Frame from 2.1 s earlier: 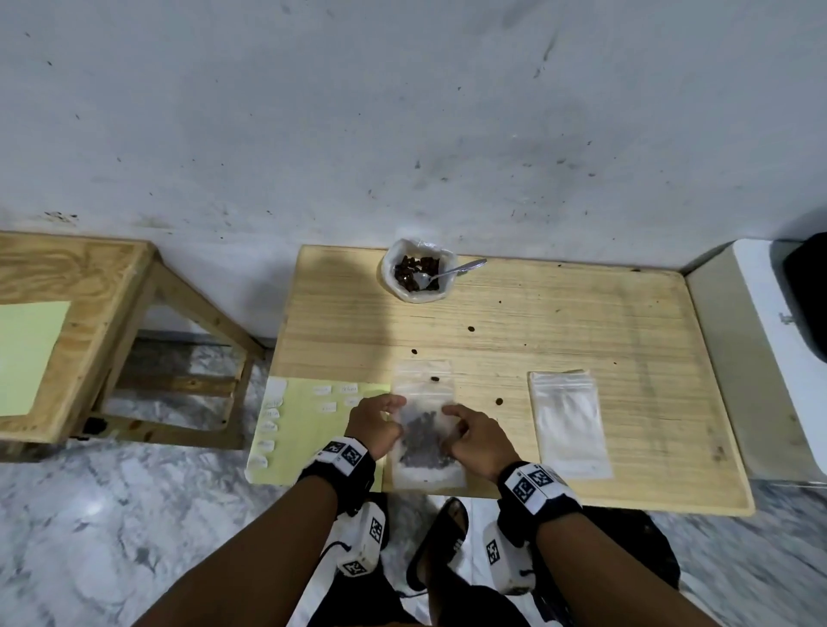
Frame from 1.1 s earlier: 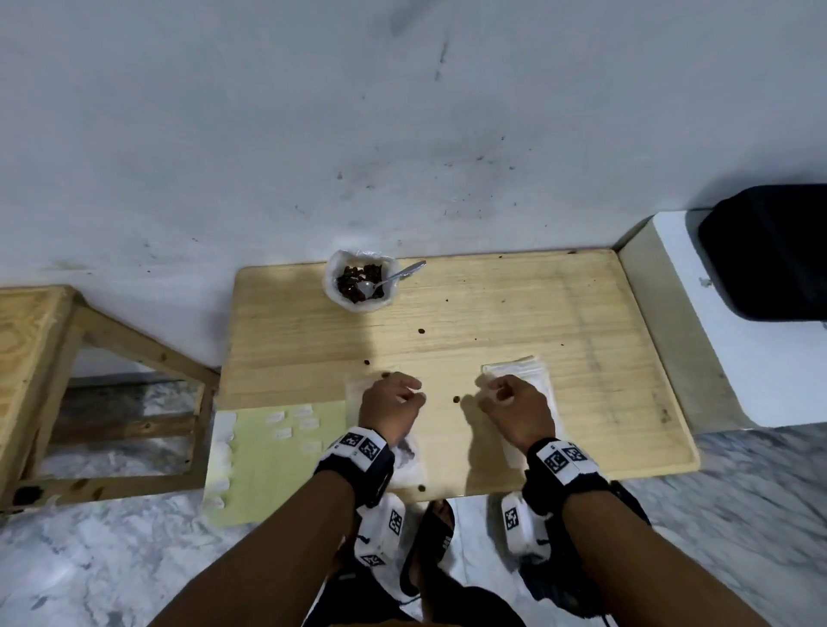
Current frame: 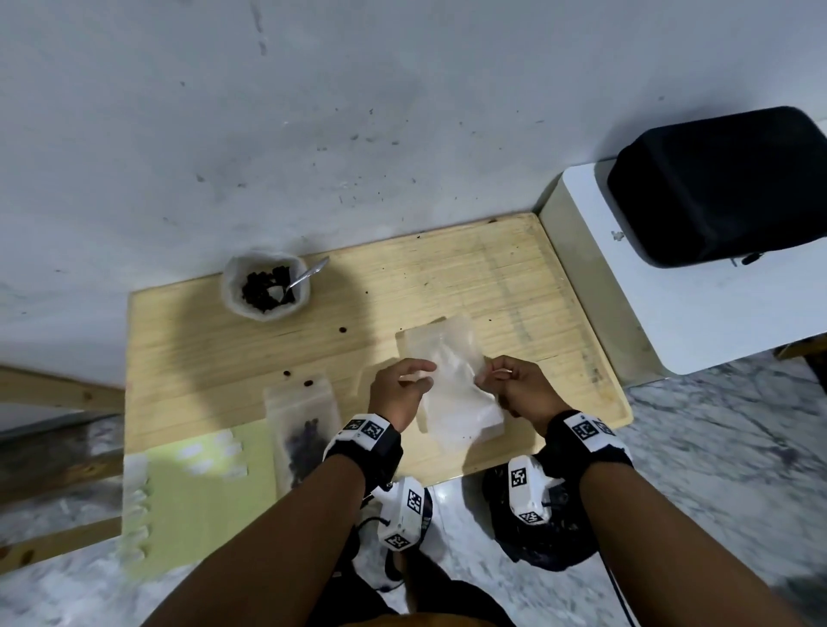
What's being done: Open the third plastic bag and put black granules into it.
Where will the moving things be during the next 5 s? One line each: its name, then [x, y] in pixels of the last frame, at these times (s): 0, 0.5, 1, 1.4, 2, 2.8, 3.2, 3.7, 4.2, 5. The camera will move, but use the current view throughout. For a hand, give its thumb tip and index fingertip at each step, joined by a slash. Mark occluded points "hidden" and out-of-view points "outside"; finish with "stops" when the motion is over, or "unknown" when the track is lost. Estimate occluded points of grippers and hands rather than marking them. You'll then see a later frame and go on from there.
clear plastic zip bag: [452, 384] [322, 370] [195, 322] [172, 297] [216, 301] [225, 290] [211, 330] [230, 318] [229, 328] [237, 337]
metal spoon: [297, 281] [297, 281] [297, 281] [297, 281] [297, 281] [297, 281] [297, 281] [296, 270] [296, 259] [296, 271]
left hand: [432, 383]/[438, 370] [305, 347]/[317, 341] [187, 311]/[188, 338] [164, 287]/[157, 314] [231, 280]/[195, 260] [241, 314]/[211, 254] [225, 308]/[222, 293] [250, 302]/[245, 293] [241, 309]/[239, 296] [251, 319]/[244, 300]
right hand: [479, 384]/[485, 380] [366, 361]/[362, 356] [197, 334]/[194, 332] [164, 316]/[186, 313] [238, 259]/[236, 246] [249, 276]/[231, 276] [317, 258]/[348, 251] [303, 270]/[311, 267] [314, 248]/[314, 249] [309, 269]/[309, 268]

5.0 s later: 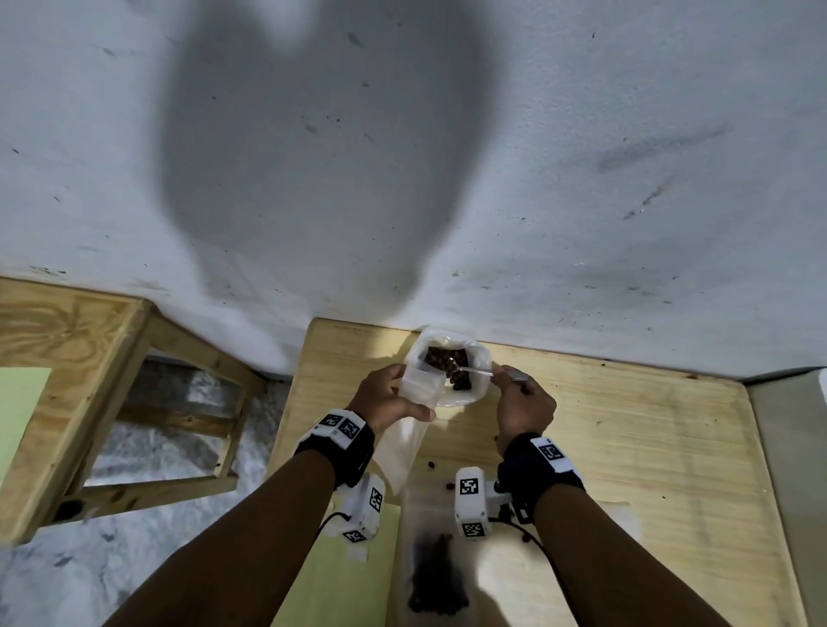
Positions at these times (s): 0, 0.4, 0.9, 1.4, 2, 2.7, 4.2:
left hand: [438, 418]/[421, 378] [423, 426]/[409, 365] [425, 420]/[408, 360] [429, 419]/[414, 363] [427, 419]/[414, 362] [429, 423]/[414, 363] [430, 421]/[416, 374]
right hand: [496, 372]/[498, 372] [526, 375]/[526, 374] [494, 362]/[494, 356] [501, 359]/[502, 354] [496, 374]/[499, 371] [503, 368]/[503, 364] [489, 373]/[495, 368]

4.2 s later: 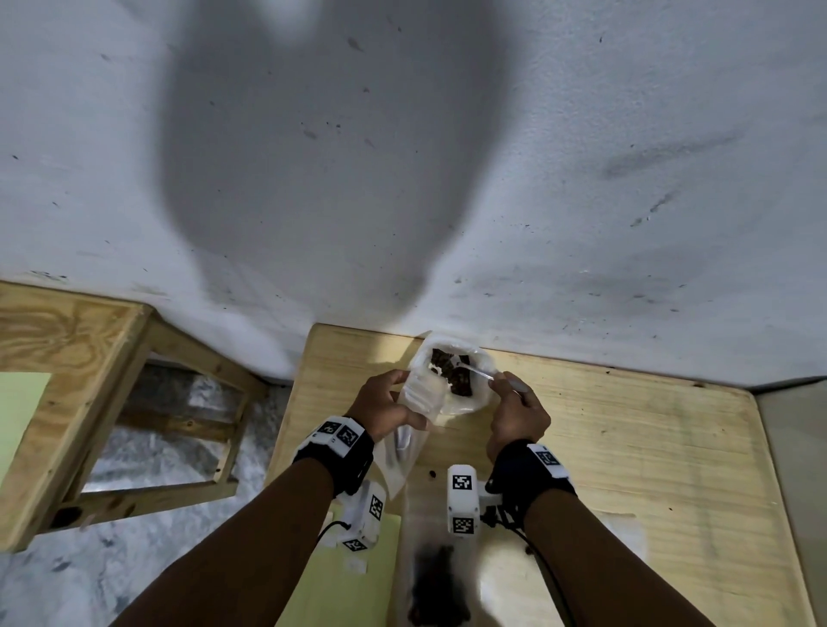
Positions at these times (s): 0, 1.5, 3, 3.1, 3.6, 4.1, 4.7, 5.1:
clear plastic zip bag: [410, 427] [403, 417] [464, 395] [465, 399] [465, 399] [459, 392] [444, 466] [437, 578]
metal spoon: [485, 374] [483, 377] [492, 432] stops
left hand: [432, 429]/[418, 381] [423, 426]/[400, 365] [450, 353]/[452, 362] [448, 354]/[453, 368] [440, 348]/[443, 369] [429, 377]/[421, 334] [427, 464]/[431, 410] [425, 583]/[427, 529]
right hand: [491, 380]/[498, 376] [503, 379]/[499, 375] [482, 363]/[492, 371] [485, 367]/[494, 372] [498, 357]/[527, 375] [514, 348]/[538, 349] [478, 484]/[476, 448] [470, 599]/[460, 559]

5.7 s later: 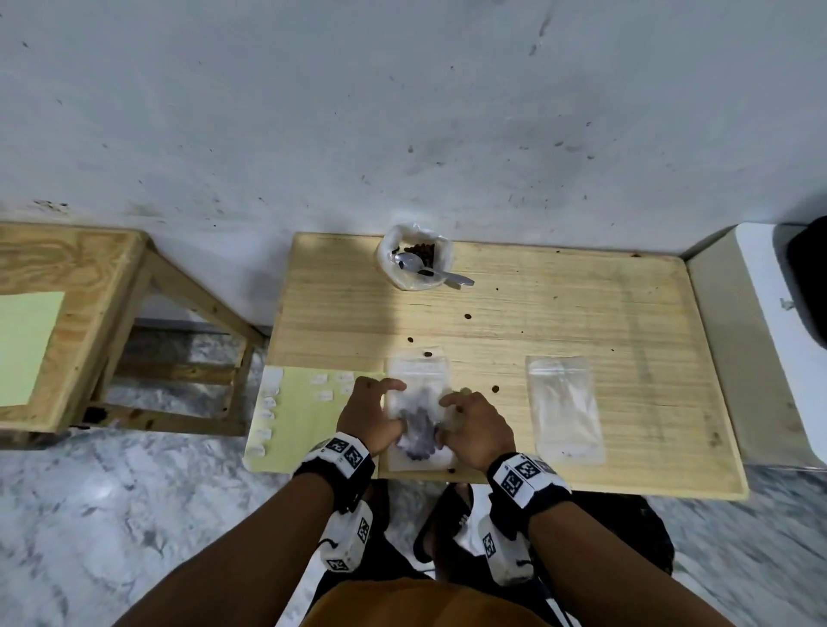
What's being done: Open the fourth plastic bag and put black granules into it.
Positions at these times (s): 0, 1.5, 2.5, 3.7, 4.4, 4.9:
clear plastic zip bag: [565, 410] [582, 393] [417, 282] [410, 253] [415, 254] [405, 256]
left hand: [405, 424]/[407, 389] [552, 388]/[555, 374] [422, 277]/[407, 304] [435, 301]/[395, 210] [421, 302]/[417, 215] [412, 288]/[411, 225]
right hand: [436, 435]/[438, 404] [610, 402]/[618, 401] [418, 302]/[425, 300] [428, 261]/[434, 246] [405, 269]/[407, 260] [427, 261]/[414, 253]

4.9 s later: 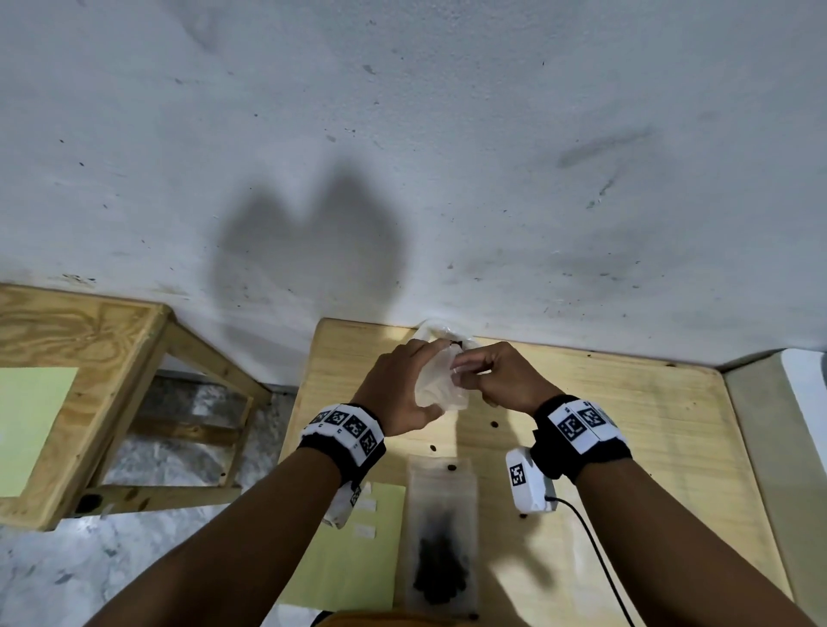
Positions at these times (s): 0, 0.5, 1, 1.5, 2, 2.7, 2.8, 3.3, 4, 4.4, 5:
clear plastic zip bag: [439, 380] [403, 392] [414, 384] [419, 391] [422, 393] [410, 395] [407, 394] [407, 396] [414, 393] [421, 389] [422, 394]
metal spoon: [464, 375] [464, 375] [472, 365] [478, 362] [484, 363] [481, 361] [481, 360] [479, 360] [492, 356] [492, 364] [476, 364]
left hand: [444, 411]/[445, 342] [422, 394]/[401, 353] [441, 383]/[415, 358] [438, 383]/[412, 353] [442, 388]/[418, 357] [433, 397]/[412, 355] [430, 399]/[410, 353] [429, 403]/[410, 351] [436, 395]/[414, 348] [440, 400]/[422, 350] [433, 409]/[424, 359]
right hand: [462, 383]/[449, 375] [508, 360]/[518, 353] [487, 374]/[496, 382] [493, 359]/[504, 371] [502, 365]/[508, 380] [505, 375]/[527, 386] [512, 377]/[532, 386] [523, 367]/[547, 377] [508, 355]/[520, 367] [504, 364]/[514, 377] [482, 375]/[505, 389]

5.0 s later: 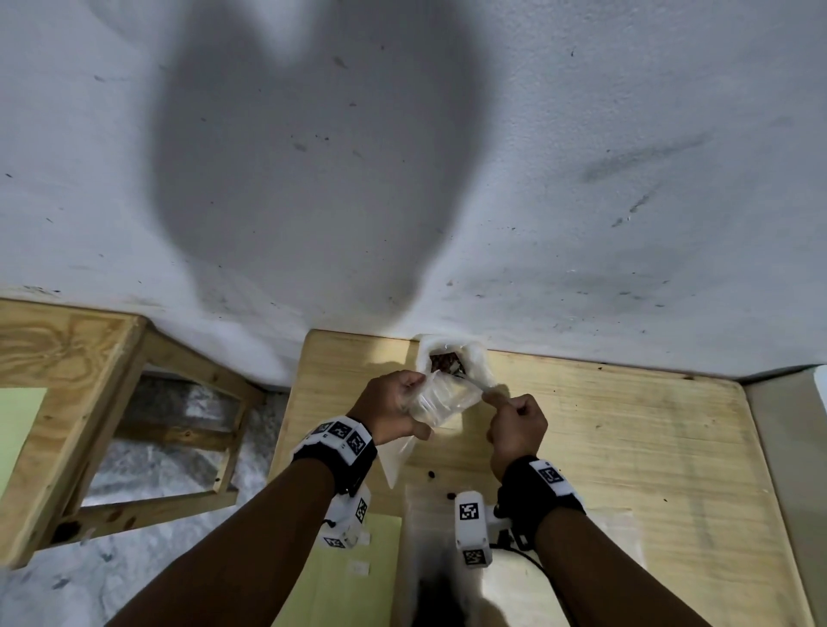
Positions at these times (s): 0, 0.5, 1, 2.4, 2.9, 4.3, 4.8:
left hand: [431, 438]/[421, 378] [425, 426]/[402, 364] [434, 431]/[411, 368] [430, 441]/[419, 374] [432, 437]/[417, 372] [432, 434]/[419, 379] [429, 432]/[420, 388]
right hand: [484, 396]/[510, 414] [520, 400]/[543, 418] [504, 393]/[530, 411] [488, 392]/[505, 410] [473, 398]/[490, 414] [497, 395]/[516, 415] [517, 402]/[547, 423]

